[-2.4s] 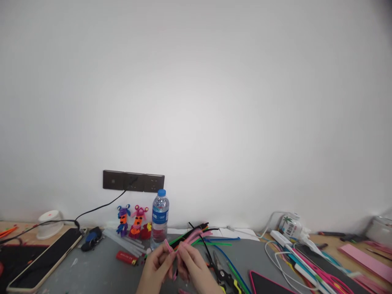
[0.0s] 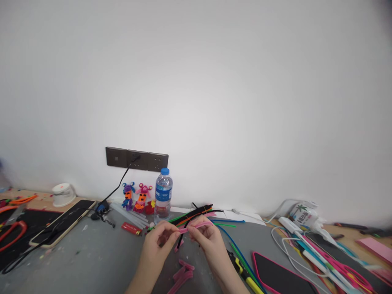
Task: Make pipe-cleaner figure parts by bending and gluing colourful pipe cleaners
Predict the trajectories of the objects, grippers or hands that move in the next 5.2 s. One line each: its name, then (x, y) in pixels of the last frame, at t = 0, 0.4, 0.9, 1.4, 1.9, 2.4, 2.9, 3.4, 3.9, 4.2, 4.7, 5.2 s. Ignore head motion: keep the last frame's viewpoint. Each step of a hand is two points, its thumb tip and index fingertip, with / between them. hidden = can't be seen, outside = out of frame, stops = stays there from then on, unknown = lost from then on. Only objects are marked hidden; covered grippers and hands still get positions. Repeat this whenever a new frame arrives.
pink pipe cleaner: (191, 229) (189, 234) (184, 237) (184, 241) (185, 236) (185, 238) (190, 254) (189, 245) (187, 245) (186, 243) (184, 237) (185, 236)
left hand: (179, 232)/(178, 236) (177, 228)/(174, 227) (177, 230)/(173, 232) (184, 241)/(175, 237) (181, 233)/(181, 237) (186, 240)/(183, 251) (199, 271)/(192, 281) (193, 251)/(196, 273) (187, 252)/(190, 268) (185, 251)/(187, 264) (180, 241)/(187, 242) (182, 239)/(187, 248)
right hand: (189, 225)/(192, 230) (182, 233)/(186, 237) (178, 239)/(180, 242) (183, 244)/(184, 246) (184, 235)/(187, 240) (190, 234)/(190, 238) (188, 252)/(190, 251) (187, 235)/(190, 235) (185, 236)/(188, 236) (186, 234)/(190, 235) (189, 230)/(189, 234) (191, 227)/(191, 235)

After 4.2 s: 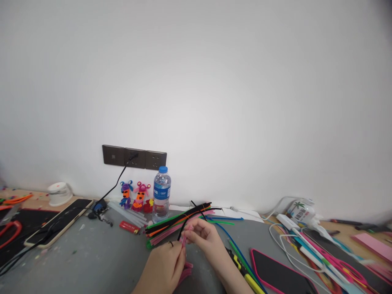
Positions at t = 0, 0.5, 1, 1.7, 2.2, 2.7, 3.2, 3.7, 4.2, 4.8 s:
pink pipe cleaner: (184, 241) (183, 235) (183, 234) (178, 235) (175, 231) (173, 228) (173, 227) (177, 234) (183, 246) (182, 243)
left hand: (183, 249)/(186, 262) (179, 240)/(185, 240) (180, 237)/(186, 246) (178, 229)/(175, 225) (179, 232)/(179, 227) (173, 226)/(171, 223) (175, 228)/(174, 226) (183, 238)/(184, 239) (188, 258)/(181, 250) (189, 252)/(180, 250)
right hand: (184, 232)/(188, 233) (187, 228)/(187, 232) (189, 225)/(190, 233) (183, 237)/(182, 245) (181, 236)/(180, 243) (182, 229)/(182, 239) (181, 230)/(182, 236) (183, 238)/(186, 247) (185, 252)/(186, 246) (185, 249)/(187, 250)

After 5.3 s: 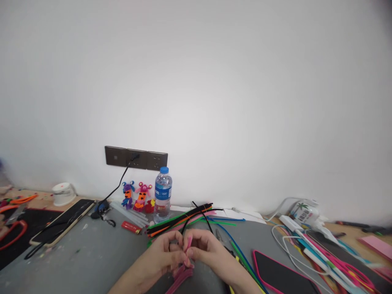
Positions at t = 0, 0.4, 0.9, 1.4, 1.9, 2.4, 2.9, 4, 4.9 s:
pink pipe cleaner: (188, 247) (187, 240) (185, 244) (183, 241) (185, 237) (186, 243) (189, 258) stops
pink pipe cleaner: (180, 281) (180, 281) (180, 281) (180, 281) (180, 281) (180, 281) (182, 269) (188, 264) (221, 239)
pink pipe cleaner: (178, 281) (178, 281) (178, 281) (178, 281) (178, 281) (178, 281) (181, 271) (182, 264) (174, 283)
left hand: (190, 254)/(183, 249) (189, 240)/(191, 258) (188, 244)/(183, 264) (189, 239)/(179, 259) (188, 240)/(176, 262) (184, 233)/(182, 249) (184, 280)/(177, 282) (191, 259)/(186, 254) (191, 273)/(199, 281)
right hand: (187, 251)/(188, 252) (186, 237)/(187, 245) (185, 234)/(187, 243) (186, 234)/(190, 241) (183, 235)/(188, 241) (189, 246)/(192, 250) (199, 259)/(195, 262) (180, 252)/(184, 250) (212, 208)/(214, 226)

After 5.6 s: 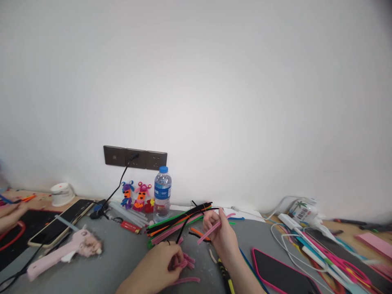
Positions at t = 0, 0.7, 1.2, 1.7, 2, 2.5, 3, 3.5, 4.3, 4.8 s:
pink pipe cleaner: (214, 228) (208, 221) (201, 230) (201, 234) (201, 234) (199, 230) (194, 227) (195, 228) (196, 231) (203, 227)
short folded pink pipe cleaner: (183, 264) (181, 241) (180, 233) (179, 234) (178, 234) (180, 237) (179, 238) (178, 238) (180, 238) (181, 234)
left hand: (178, 269)/(182, 271) (186, 240)/(182, 243) (182, 234)/(181, 233) (182, 235)/(180, 233) (181, 235)/(178, 232) (184, 242)/(184, 236) (181, 233)/(180, 235) (181, 238)/(180, 238) (180, 240)/(180, 242) (179, 234)/(179, 233)
right hand: (220, 205)/(208, 224) (202, 213)/(198, 220) (188, 227)/(189, 231) (184, 231)/(188, 236) (181, 233)/(186, 238) (185, 231)/(190, 236) (183, 232)/(185, 237) (182, 235)/(186, 237) (185, 236)/(191, 238) (191, 226)/(192, 229)

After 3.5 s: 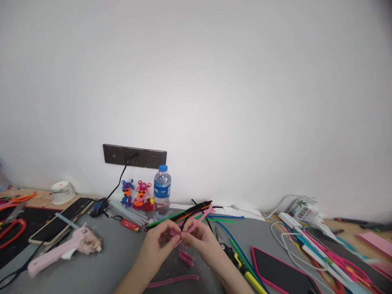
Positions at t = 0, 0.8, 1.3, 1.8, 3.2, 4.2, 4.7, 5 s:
pink pipe cleaner: (194, 226) (195, 229) (202, 225) (203, 230) (200, 235) (199, 240) (198, 243) (197, 245)
short folded pink pipe cleaner: (177, 237) (180, 237) (180, 232) (179, 234) (179, 237) (182, 249) (183, 256) (184, 257)
left hand: (181, 236)/(180, 236) (180, 238)/(180, 240) (178, 233)/(178, 232) (180, 233)/(178, 236) (176, 226)/(173, 236) (182, 236)/(177, 245) (184, 246)/(180, 253) (185, 247)/(181, 253)
right hand: (181, 234)/(185, 235) (184, 235)/(190, 237) (190, 225)/(192, 227) (184, 230)/(189, 234) (184, 238)/(185, 240) (187, 249)/(185, 252) (189, 261)/(189, 263) (191, 263)/(191, 264)

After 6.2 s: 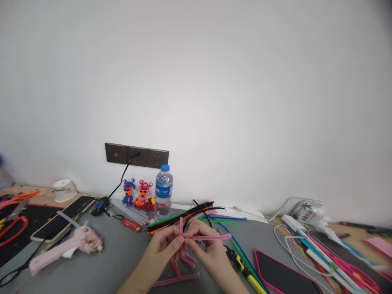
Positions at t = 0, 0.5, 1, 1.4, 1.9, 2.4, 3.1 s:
pink pipe cleaner: (201, 238) (196, 234) (195, 242) (199, 231) (198, 233) (197, 232) (187, 244)
left hand: (184, 235)/(183, 249) (185, 240)/(179, 252) (191, 277)/(182, 282) (191, 251)/(189, 266) (184, 246)/(184, 268) (185, 240)/(187, 250) (177, 226)/(176, 231)
right hand: (184, 237)/(187, 243) (188, 239)/(188, 241) (189, 250)/(191, 248) (192, 231)/(198, 235) (191, 231)/(197, 236) (191, 230)/(197, 234) (184, 240)/(182, 248)

